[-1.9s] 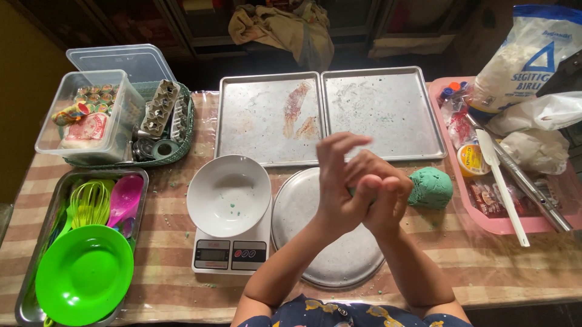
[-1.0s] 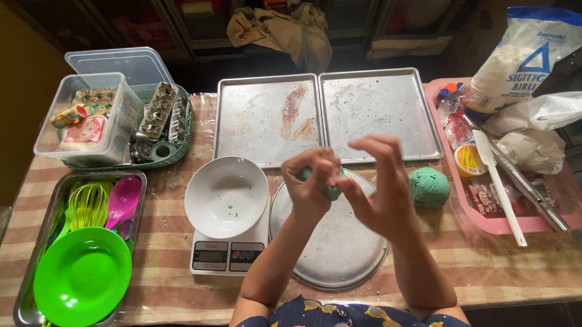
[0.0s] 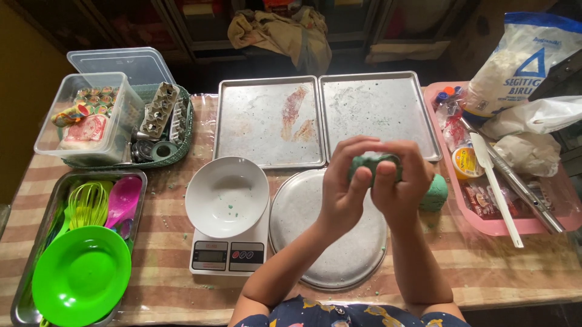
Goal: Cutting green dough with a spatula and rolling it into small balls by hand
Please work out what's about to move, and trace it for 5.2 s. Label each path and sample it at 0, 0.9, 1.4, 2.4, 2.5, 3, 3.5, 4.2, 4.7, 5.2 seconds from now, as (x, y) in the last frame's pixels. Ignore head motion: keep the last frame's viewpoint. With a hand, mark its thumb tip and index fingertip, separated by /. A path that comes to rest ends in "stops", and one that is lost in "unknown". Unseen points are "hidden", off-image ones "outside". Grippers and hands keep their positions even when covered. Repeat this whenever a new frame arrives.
smooth lump of green dough: (375, 166) (349, 189) (353, 204) (352, 198) (350, 196) (372, 212) (370, 206) (361, 181) (363, 187) (340, 178)
left hand: (363, 169)/(379, 144) (359, 176)/(344, 180) (320, 187)/(335, 157) (387, 191)/(371, 208) (365, 174)/(360, 201) (370, 188)/(387, 183) (406, 204)/(399, 211) (345, 177)/(354, 127) (318, 142)/(361, 127) (366, 174)/(365, 173)
right hand: (382, 167)/(375, 150) (365, 192)/(351, 165) (388, 190)/(339, 175) (432, 236)/(410, 194) (418, 235)/(396, 195) (426, 230)/(399, 183) (437, 237)/(424, 197) (346, 190)/(340, 165) (357, 162)/(348, 137) (360, 171)/(365, 131)

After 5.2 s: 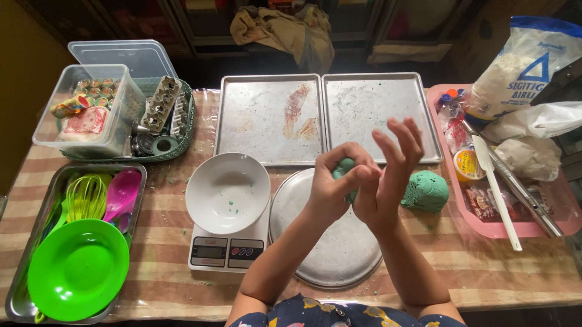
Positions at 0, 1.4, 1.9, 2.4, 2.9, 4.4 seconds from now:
smooth lump of green dough: (346, 176) (362, 169) (374, 178) (365, 202) (352, 187) (367, 199)
left hand: (373, 173)/(371, 172) (349, 160)/(350, 111) (360, 178)/(379, 123) (408, 210)/(381, 202) (338, 146)/(350, 138) (398, 195)/(393, 199)
right hand: (367, 170)/(374, 130) (371, 147)/(339, 130) (374, 155)/(368, 163) (423, 166)/(389, 116) (335, 210)/(351, 165) (422, 195)/(423, 165)

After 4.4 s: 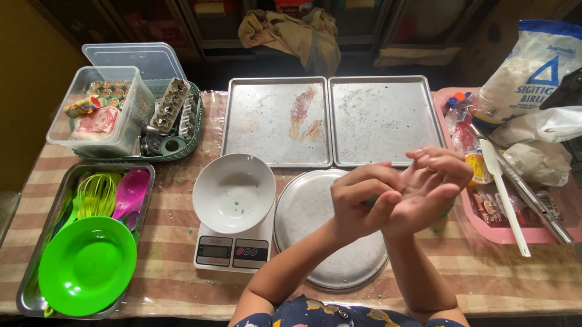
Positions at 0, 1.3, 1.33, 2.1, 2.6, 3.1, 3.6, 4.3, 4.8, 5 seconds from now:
smooth lump of green dough: (371, 200) (349, 194) (347, 195) (379, 182) (372, 180) (375, 196) (366, 186) (370, 190) (368, 182) (357, 191)
left hand: (402, 195)/(397, 199) (376, 178)/(363, 196) (368, 172)/(360, 193) (398, 198)/(376, 170) (370, 171)/(356, 180) (376, 176)/(370, 181) (383, 181)/(367, 183) (382, 216)/(377, 141) (383, 182)/(398, 155) (380, 180)/(373, 206)
right hand: (425, 195)/(427, 166) (420, 174)/(402, 138) (411, 169)/(390, 135) (395, 189)/(383, 180) (396, 198)/(375, 167) (411, 204)/(385, 193) (395, 198)/(375, 180) (405, 182)/(352, 176) (399, 180)/(388, 161) (426, 210)/(420, 183)

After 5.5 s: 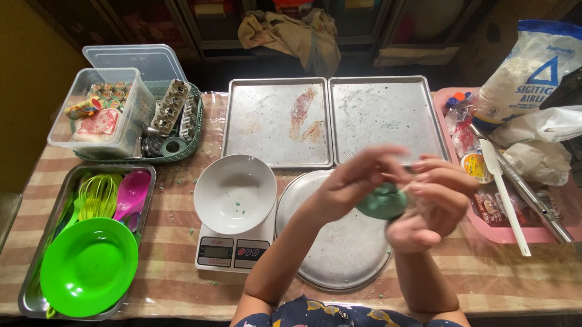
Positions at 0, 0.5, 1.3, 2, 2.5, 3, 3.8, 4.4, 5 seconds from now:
smooth lump of green dough: (381, 202) (354, 190) (382, 169) (379, 178) (379, 186) (350, 177) (353, 163) (374, 172) (362, 168)
left hand: (383, 179)/(408, 145) (395, 195)/(374, 199) (384, 177)/(390, 131) (398, 182)/(387, 161) (390, 165)/(399, 130) (357, 165)/(355, 142) (362, 178)/(368, 115) (325, 156)/(348, 104) (374, 166)/(388, 141)
right hand: (430, 252)/(419, 192) (405, 195)/(402, 164) (376, 159)/(377, 160) (399, 173)/(402, 166) (394, 173)/(379, 181) (388, 152)/(387, 131) (365, 158)/(344, 157) (359, 163)/(345, 152) (376, 166)/(403, 107)

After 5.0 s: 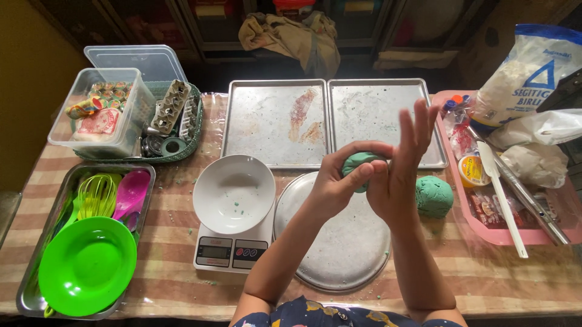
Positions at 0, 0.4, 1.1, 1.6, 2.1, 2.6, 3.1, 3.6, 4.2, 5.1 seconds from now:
smooth lump of green dough: (361, 169) (354, 162) (370, 162) (362, 174) (349, 172) (365, 169) (359, 191) (373, 184) (358, 187) (357, 193)
left hand: (374, 167)/(387, 142) (337, 145)/(353, 137) (335, 180)/(365, 111) (351, 162)/(384, 149) (346, 155)/(342, 159) (354, 154)/(374, 137) (341, 170)/(343, 113) (398, 193)/(394, 145) (365, 179)/(382, 169) (377, 177)/(379, 196)
right hand: (375, 166)/(402, 109) (347, 167)/(367, 110) (337, 191)/(361, 120) (350, 171)/(350, 171) (341, 192)/(349, 145) (368, 165)/(374, 143) (368, 184)/(347, 173) (411, 182)/(393, 150) (394, 157)/(360, 141) (405, 177)/(389, 139)

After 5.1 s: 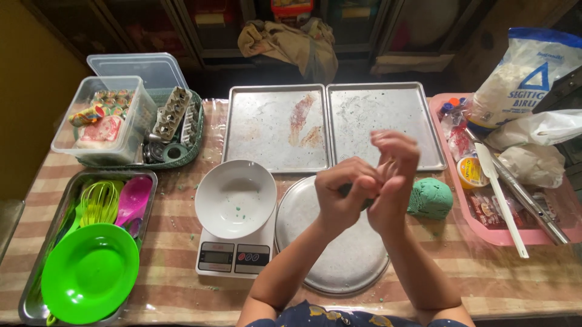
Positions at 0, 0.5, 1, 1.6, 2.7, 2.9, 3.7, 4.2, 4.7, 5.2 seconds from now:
smooth lump of green dough: (356, 193) (351, 188) (374, 187) (368, 205) (351, 180) (370, 175) (360, 181) (363, 187) (338, 181) (371, 184)
left hand: (376, 177)/(378, 197) (322, 154)/(327, 134) (383, 196)/(401, 171) (351, 164)/(366, 172) (346, 159)/(353, 134) (368, 168)/(370, 120) (303, 180)/(316, 107) (372, 170)/(394, 156) (310, 155)/(308, 147) (373, 210)/(368, 132)
right hand: (403, 177)/(387, 140) (343, 194)/(330, 177) (413, 182)/(382, 149) (420, 208)/(374, 162) (366, 161)/(350, 127) (391, 158)/(367, 137) (350, 170)/(339, 150) (385, 167)/(381, 130) (364, 186)/(352, 125) (382, 159)/(379, 120)

